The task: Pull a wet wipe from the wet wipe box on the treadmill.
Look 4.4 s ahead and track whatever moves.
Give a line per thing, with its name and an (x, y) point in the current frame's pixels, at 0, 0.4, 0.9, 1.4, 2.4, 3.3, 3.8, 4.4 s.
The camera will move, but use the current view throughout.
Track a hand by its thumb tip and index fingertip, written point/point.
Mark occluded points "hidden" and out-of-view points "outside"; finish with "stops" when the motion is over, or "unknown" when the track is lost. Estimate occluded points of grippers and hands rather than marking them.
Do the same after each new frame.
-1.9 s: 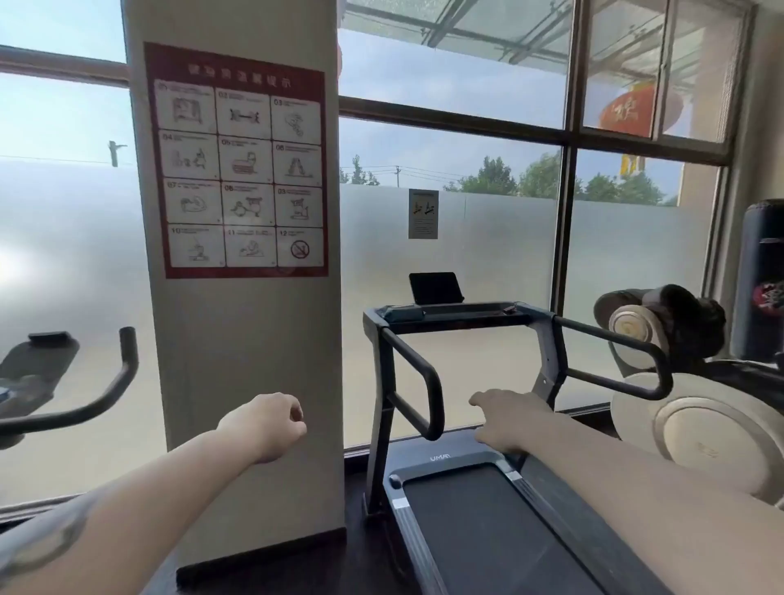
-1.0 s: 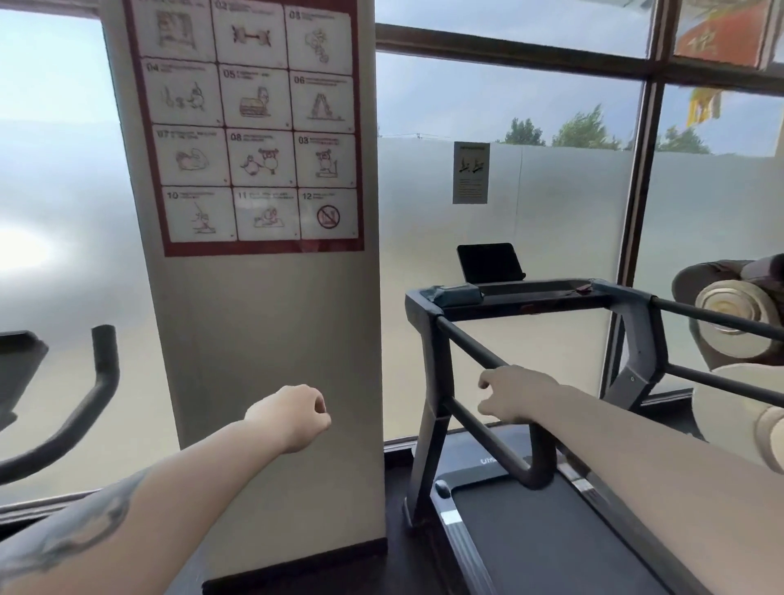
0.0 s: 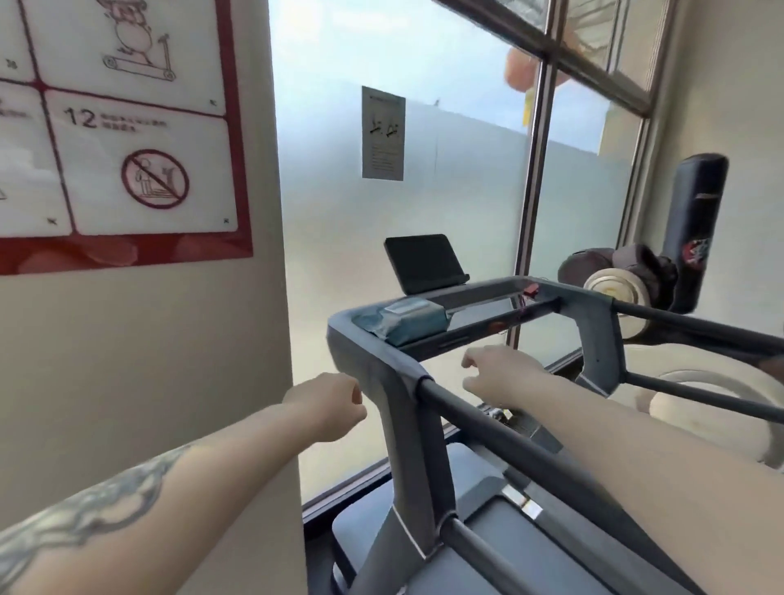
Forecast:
white wet wipe: hidden hidden hidden hidden hidden hidden (412, 303) (433, 234)
left hand: (360, 401)/(360, 404) (379, 314)/(380, 315) (396, 314)/(393, 305) (408, 324)/(392, 328) (416, 326)/(403, 297) (413, 317)/(406, 308) stops
right hand: (465, 374)/(460, 360) (429, 318)/(425, 315) (407, 306)/(392, 303) (410, 302)/(409, 307) (426, 311)/(423, 303) (418, 304)/(412, 301) (412, 297)/(415, 300) (473, 209)/(469, 210)

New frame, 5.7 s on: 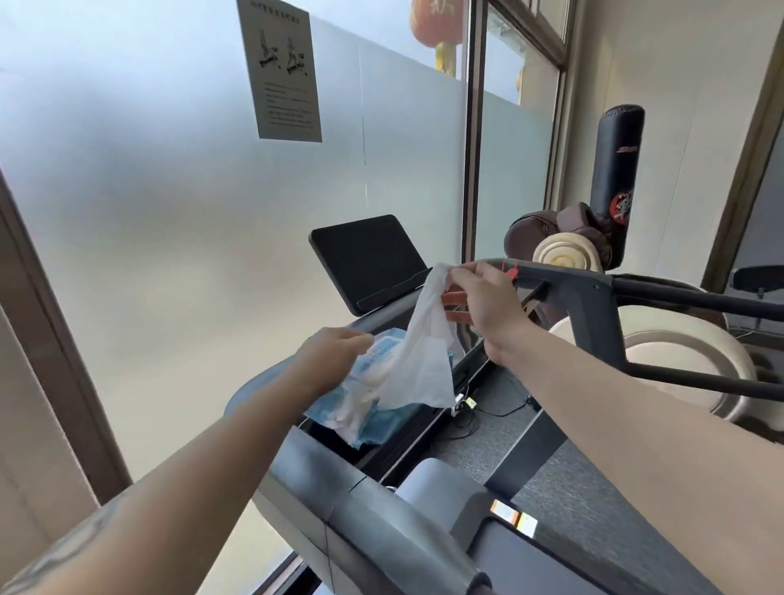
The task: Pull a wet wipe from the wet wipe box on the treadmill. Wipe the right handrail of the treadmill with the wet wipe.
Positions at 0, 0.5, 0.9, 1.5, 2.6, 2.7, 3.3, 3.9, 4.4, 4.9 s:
white wet wipe: (423, 350) (429, 376) (411, 397) (375, 403) (389, 531) (425, 550) (377, 500) (409, 527) (310, 450) (302, 448)
left hand: (372, 335)/(378, 342) (424, 345)/(426, 359) (370, 343)/(380, 352) (340, 377)/(337, 403) (310, 504)/(331, 458) (312, 526)/(325, 458) (305, 540)/(320, 458) (295, 528)/(300, 448) (259, 489)/(244, 422) (281, 505)/(258, 427)
right hand: (451, 271)/(447, 277) (455, 281)/(444, 296) (420, 368)/(411, 364) (388, 395)/(377, 346) (365, 583)/(355, 518) outside/(390, 545) (335, 550)/(354, 495) outside/(374, 522) (264, 525)/(287, 468) (253, 497)/(274, 440)

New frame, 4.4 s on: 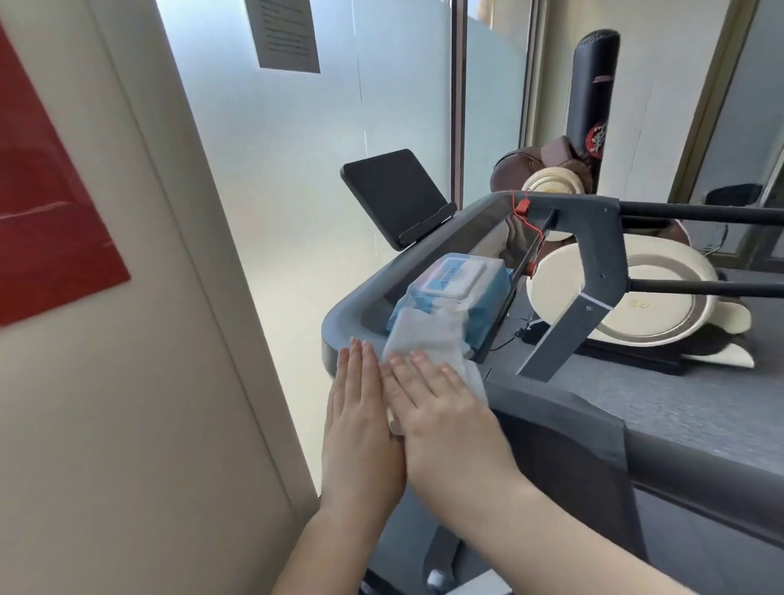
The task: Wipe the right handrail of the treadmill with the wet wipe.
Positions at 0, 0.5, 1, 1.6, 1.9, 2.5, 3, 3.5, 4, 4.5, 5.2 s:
white wet wipe: (431, 356) (424, 354) (584, 417) (691, 468) (691, 467) (760, 491) (728, 479) (732, 483) outside outside outside
left hand: (385, 397)/(359, 340) (411, 406)/(371, 344) (505, 418)/(496, 362) (589, 449)/(598, 404) (597, 446)/(602, 405) (606, 458)/(599, 407) (609, 460)/(617, 412) (614, 454)/(622, 419) (613, 454)/(618, 413) (690, 477)/(687, 438) (685, 476)/(689, 443)
right hand: (414, 418)/(403, 378) (397, 397)/(389, 354) (543, 488)/(531, 414) (636, 502)/(636, 430) (631, 509)/(626, 432) (708, 537)/(684, 448) (689, 508)/(669, 430) (703, 523)/(669, 442) (736, 536)/(708, 450) (730, 500)/(708, 444) outside

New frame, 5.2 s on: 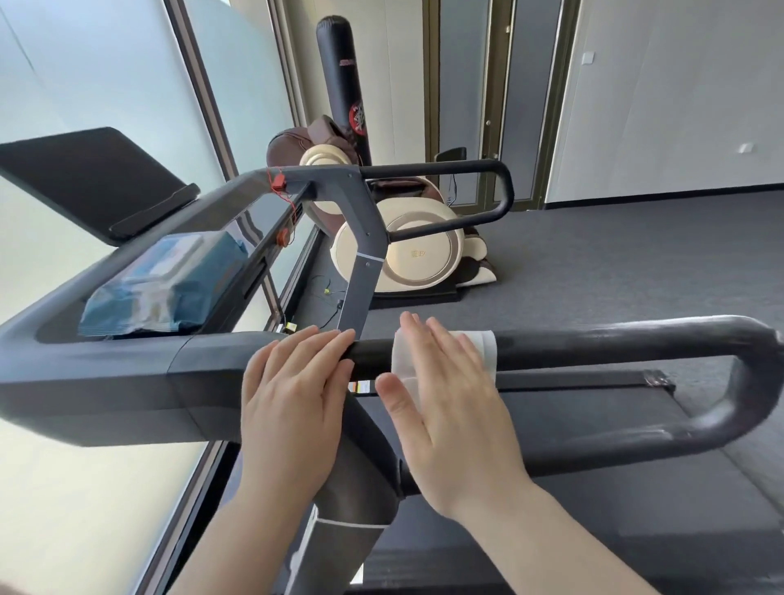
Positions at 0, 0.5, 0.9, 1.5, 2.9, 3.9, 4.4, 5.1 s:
white wet wipe: (445, 356) (407, 351) (391, 354) (426, 349) (469, 347) (455, 352) (467, 341) (507, 336)
left hand: (340, 362)/(349, 336) (329, 355)/(342, 339) (313, 355)/(322, 340) (315, 349)/(321, 333) (323, 338)/(335, 329) (352, 345)/(361, 328) stops
right hand: (383, 371)/(399, 318) (380, 360)/(375, 336) (366, 357)/(364, 337) (401, 339)/(399, 333) (434, 353)/(436, 323) (423, 378)/(417, 334) (434, 347)/(430, 340) (473, 332)/(468, 343)

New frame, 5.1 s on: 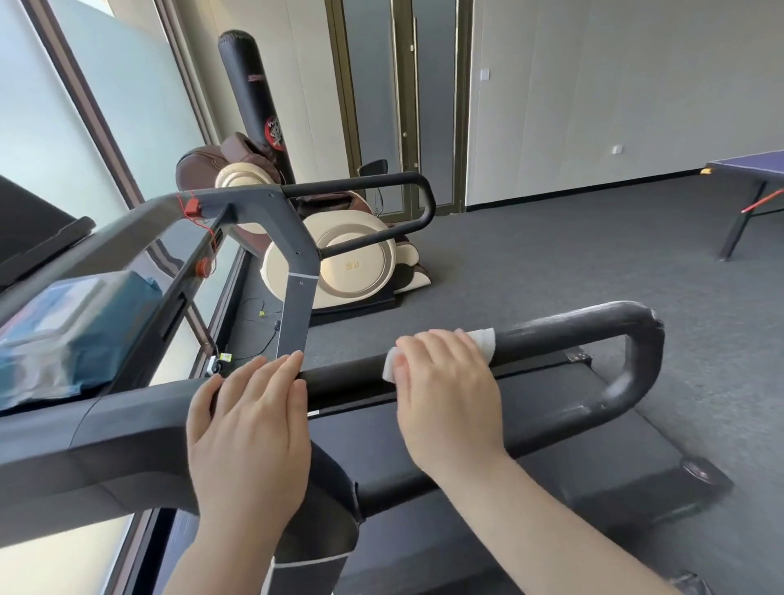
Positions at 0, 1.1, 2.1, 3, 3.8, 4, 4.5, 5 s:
white wet wipe: (441, 348) (445, 354) (415, 369) (493, 336) (461, 350) (452, 359) (494, 349) (405, 377)
left hand: (288, 383)/(294, 360) (269, 382)/(280, 371) (344, 384)/(349, 361) (346, 384)/(348, 355) (343, 386)/(347, 355) (339, 390)/(347, 354) (343, 385)/(350, 358) (345, 389)/(352, 359)
right hand: (410, 350)/(407, 359) (420, 374)/(414, 343) (400, 388)/(383, 351) (466, 322)/(460, 354) (409, 394)/(414, 341) (417, 409)/(420, 352) (440, 388)/(451, 333) (385, 412)/(363, 364)

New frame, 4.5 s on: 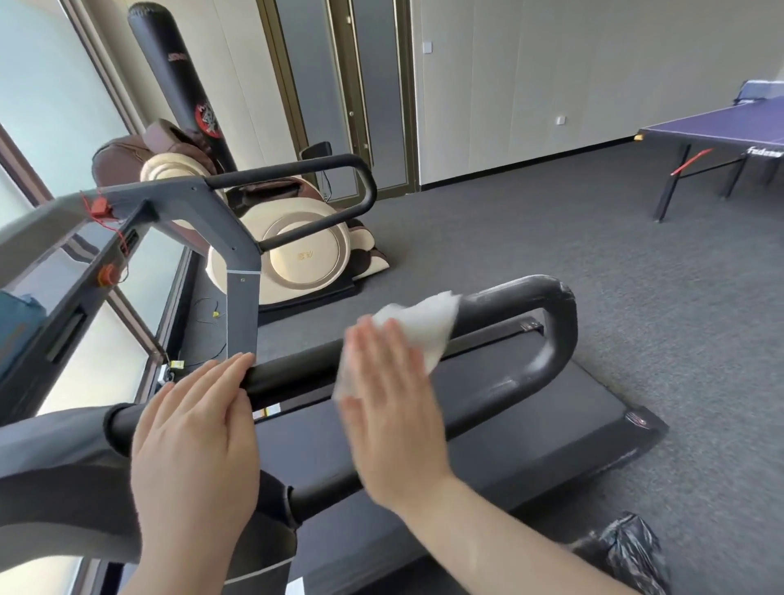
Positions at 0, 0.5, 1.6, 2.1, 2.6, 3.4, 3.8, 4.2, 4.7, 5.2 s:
white wet wipe: (402, 336) (307, 376) (225, 393) (215, 392) (374, 345) (470, 309) (466, 311) (491, 290) (423, 318) (444, 318)
left hand: (231, 394)/(247, 362) (234, 398)/(250, 362) (48, 444)/(73, 407) (133, 423)/(158, 392) (291, 381)/(295, 347) (336, 340)/(338, 324) (361, 333)/(358, 321) (361, 332)/(356, 321) (396, 324)/(377, 313) (388, 325)/(371, 312)
right hand: (347, 383)/(356, 324) (285, 417)/(260, 367) (230, 354)/(254, 384) (190, 418)/(198, 386) (364, 348)/(355, 335) (466, 327)/(451, 291) (458, 311)/(442, 303) (503, 274)/(489, 302) (405, 348)/(385, 313) (453, 329)/(431, 291)

